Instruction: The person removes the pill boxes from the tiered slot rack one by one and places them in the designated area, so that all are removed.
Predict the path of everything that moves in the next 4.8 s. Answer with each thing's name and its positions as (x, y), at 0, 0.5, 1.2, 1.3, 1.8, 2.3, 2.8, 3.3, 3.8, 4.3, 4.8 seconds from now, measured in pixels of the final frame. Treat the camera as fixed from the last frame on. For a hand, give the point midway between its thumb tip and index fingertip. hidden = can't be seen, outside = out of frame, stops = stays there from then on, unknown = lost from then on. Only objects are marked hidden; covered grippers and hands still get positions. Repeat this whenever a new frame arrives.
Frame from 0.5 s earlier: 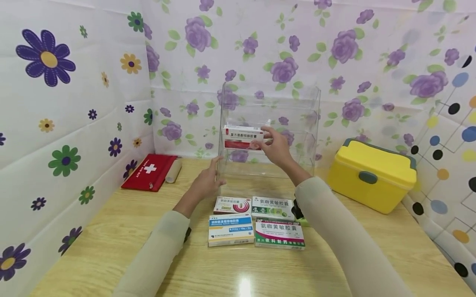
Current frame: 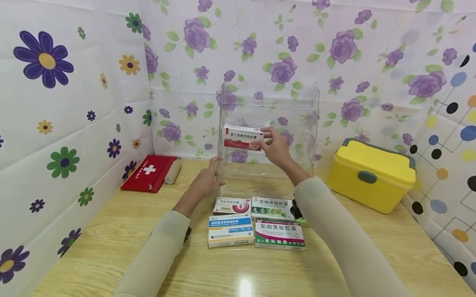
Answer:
red and white pill box: (244, 138) (246, 136) (256, 128) (258, 129) (269, 140) (281, 158) (297, 174) (315, 203) (332, 230) (334, 238) (329, 239)
right hand: (255, 136) (258, 135) (270, 127) (272, 128) (284, 138) (297, 155) (313, 171) (333, 197) (347, 218) (348, 226) (344, 230)

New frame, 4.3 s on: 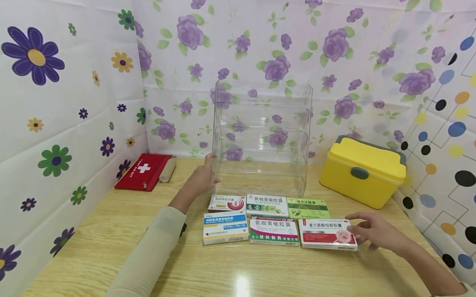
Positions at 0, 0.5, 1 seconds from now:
red and white pill box: (327, 233) (322, 235) (317, 234)

